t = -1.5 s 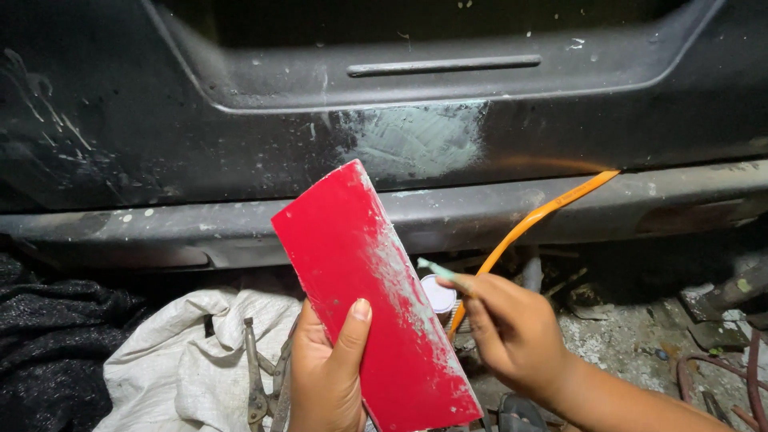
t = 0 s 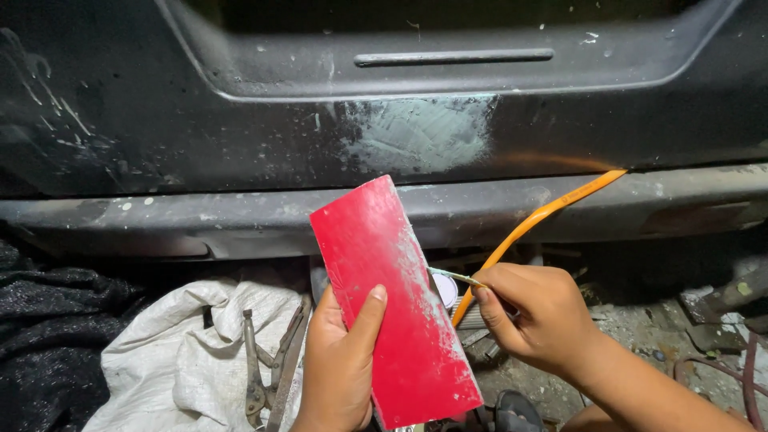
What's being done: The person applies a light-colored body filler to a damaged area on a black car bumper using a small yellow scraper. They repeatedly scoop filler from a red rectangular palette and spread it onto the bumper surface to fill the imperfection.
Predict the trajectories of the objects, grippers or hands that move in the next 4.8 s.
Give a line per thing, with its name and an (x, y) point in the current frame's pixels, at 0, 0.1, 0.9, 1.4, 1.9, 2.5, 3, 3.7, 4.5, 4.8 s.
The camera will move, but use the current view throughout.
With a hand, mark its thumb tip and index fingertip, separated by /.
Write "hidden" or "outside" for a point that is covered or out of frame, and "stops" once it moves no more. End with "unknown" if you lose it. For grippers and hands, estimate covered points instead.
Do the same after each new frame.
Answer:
red rectangular palette: (394, 305) (392, 304) (392, 300) (395, 299) (394, 298) (394, 297) (381, 278) (388, 280) stops
right hand: (482, 289)/(479, 299) (482, 290)/(476, 298) (485, 291)/(479, 292) (484, 291)/(482, 295) (473, 299)/(478, 313) (466, 310)/(486, 332) (468, 285)/(483, 323) (468, 281)/(479, 313) (471, 278)/(479, 311) (472, 275)/(480, 311)

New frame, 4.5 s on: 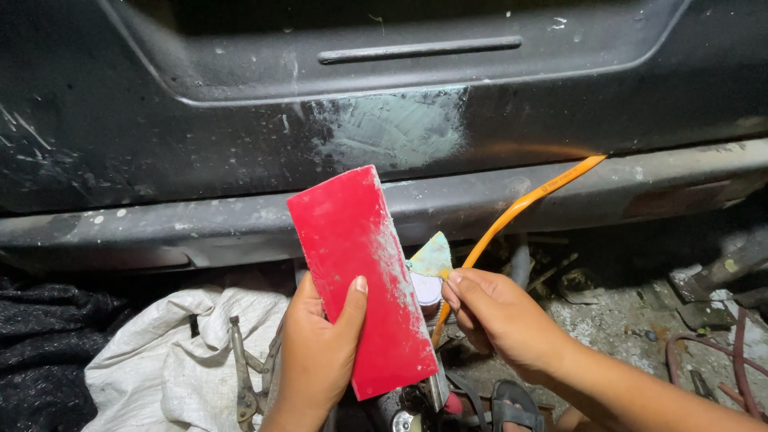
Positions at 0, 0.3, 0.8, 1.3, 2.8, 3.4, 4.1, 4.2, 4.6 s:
red rectangular palette: (362, 282) (363, 282) (366, 281) (368, 277) (372, 307) (359, 306) (369, 308) stops
small yellow scraper: (439, 266) (440, 266) (442, 266) (443, 265) (434, 303) (444, 294) (465, 242) (439, 284) (465, 224)
left hand: (360, 280)/(360, 276) (360, 280)/(358, 277) (364, 281)/(363, 274) (368, 284)/(364, 271) (349, 282)/(358, 272) (338, 284)/(350, 272) (357, 292)/(360, 279) stops
right hand: (449, 275)/(459, 309) (450, 272)/(460, 308) (452, 275)/(464, 313) (454, 273)/(460, 312) (453, 302)/(445, 297) (458, 298)/(449, 293) (482, 263)/(501, 290) (459, 295)/(474, 312) (478, 242)/(476, 257)

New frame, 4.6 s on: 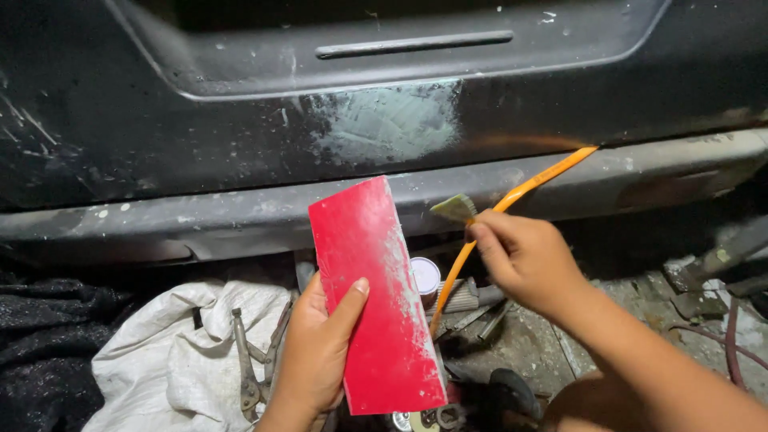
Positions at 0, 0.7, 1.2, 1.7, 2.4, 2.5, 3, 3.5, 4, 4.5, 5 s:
red rectangular palette: (377, 298) (351, 291) (334, 252) (329, 229) (325, 237) (322, 236) (319, 215) (306, 212) (304, 214) (305, 224) (319, 226)
small yellow scraper: (464, 215) (484, 194) (458, 172) (432, 158) (424, 156) (423, 155) (411, 154) (401, 153) (387, 152) (451, 144) (465, 133)
left hand: (362, 281)/(366, 265) (340, 277)/(344, 267) (335, 251)/(330, 243) (330, 229)/(327, 227) (321, 236)/(323, 238) (320, 235)/(322, 235) (323, 224)/(321, 221) (311, 220)/(308, 216) (308, 221)/(305, 219) (307, 232)/(306, 232) (322, 230)/(320, 235)
right hand: (477, 232)/(475, 247) (490, 205)/(482, 212) (466, 182)/(462, 177) (442, 167)/(440, 175) (429, 161)/(442, 182) (429, 161)/(445, 184) (417, 161)/(434, 183) (407, 160)/(428, 183) (392, 159)/(413, 184) (447, 151)/(455, 153) (469, 157)/(458, 153)

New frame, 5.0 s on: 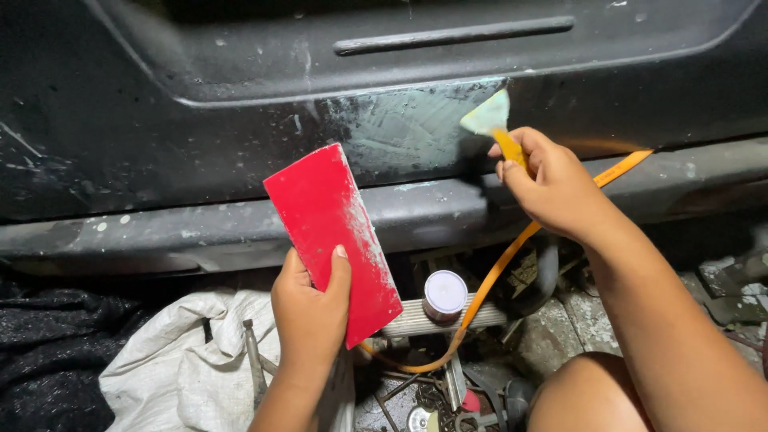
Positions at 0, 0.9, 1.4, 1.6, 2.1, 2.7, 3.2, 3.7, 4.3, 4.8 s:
red rectangular palette: (335, 245) (353, 248) (355, 245) (349, 243) (345, 248) (319, 257) (321, 257) (322, 250) stops
small yellow scraper: (502, 137) (508, 166) (445, 67) (429, 68) (427, 72) (421, 84) (419, 97) (439, 75) (422, 87) (407, 103)
left hand: (338, 251)/(336, 254) (356, 252)/(354, 256) (355, 251)/(354, 255) (350, 249)/(349, 258) (345, 255)/(346, 257) (322, 265)/(320, 261) (324, 265)/(321, 262) (326, 258)/(324, 257) stops
right hand: (506, 165)/(492, 159) (518, 149)/(508, 151) (442, 63)/(437, 52) (427, 68)/(423, 71) (421, 68)/(423, 73) (416, 74)/(419, 78) (415, 93)/(413, 91) (442, 73)/(435, 75) (419, 85)/(419, 89) (403, 101)/(403, 99)

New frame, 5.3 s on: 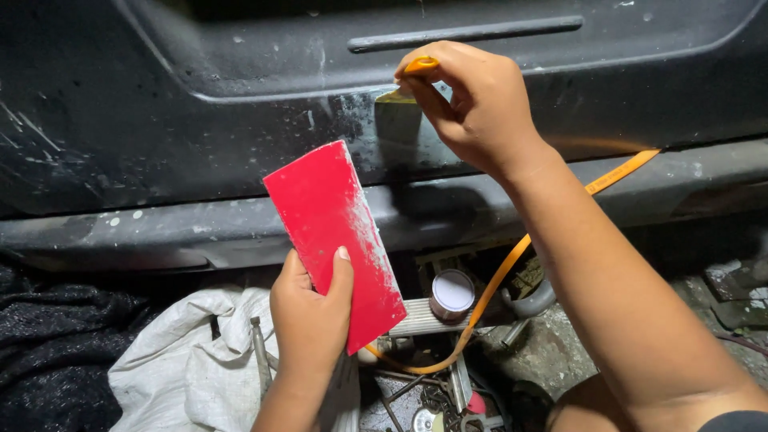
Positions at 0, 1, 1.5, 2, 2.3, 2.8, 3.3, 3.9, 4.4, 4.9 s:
small yellow scraper: (406, 82) (426, 103) (405, 100) (394, 127) (394, 134) (392, 144) (392, 159) (447, 111) (447, 128) (443, 132)
right hand: (405, 76)/(405, 81) (427, 100)/(426, 100) (405, 102)/(402, 96) (396, 123)/(389, 122) (401, 132)/(391, 132) (400, 139)/(389, 141) (399, 156)/(388, 151) (446, 112)/(446, 111) (446, 125)/(443, 127) (443, 132)/(438, 130)

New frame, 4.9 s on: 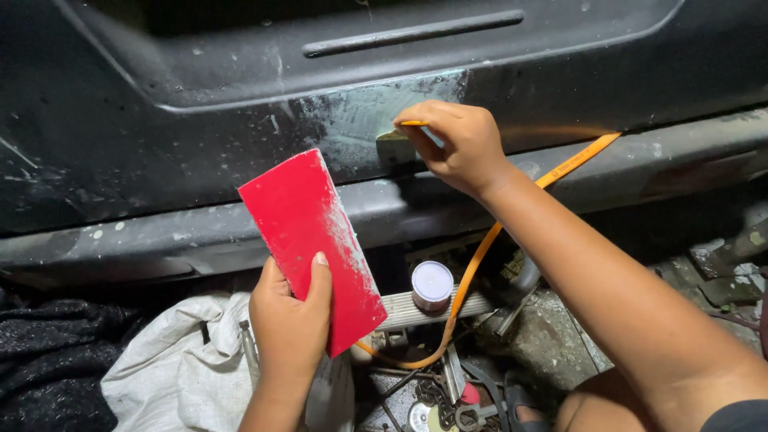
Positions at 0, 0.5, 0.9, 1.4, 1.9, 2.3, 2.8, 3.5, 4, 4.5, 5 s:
red rectangular palette: (314, 251) (311, 256) (305, 266) (285, 279) (277, 284) (275, 285) (277, 269) (314, 259) (385, 294) (399, 308) (401, 313)
small yellow scraper: (403, 127) (401, 140) (396, 143) (399, 150) (398, 154) (395, 169) (472, 43) (599, 83) (504, 204) (501, 205) (475, 217)
left hand: (316, 259)/(315, 257) (313, 264)/(312, 261) (307, 274)/(307, 274) (287, 289)/(285, 287) (278, 295)/(276, 292) (277, 296)/(276, 293) (278, 278)/(277, 275) (312, 262)/(315, 263) (365, 275)/(372, 267) (385, 287)/(400, 273) (391, 289)/(408, 272)
right hand: (403, 128)/(398, 126) (404, 141)/(399, 139) (402, 143)/(396, 141) (401, 151)/(396, 148) (402, 153)/(397, 152) (405, 167)/(392, 167) (471, 32)/(470, 21) (613, 57)/(575, 77) (506, 196)/(490, 199) (510, 207)/(496, 194) (489, 217)/(463, 208)

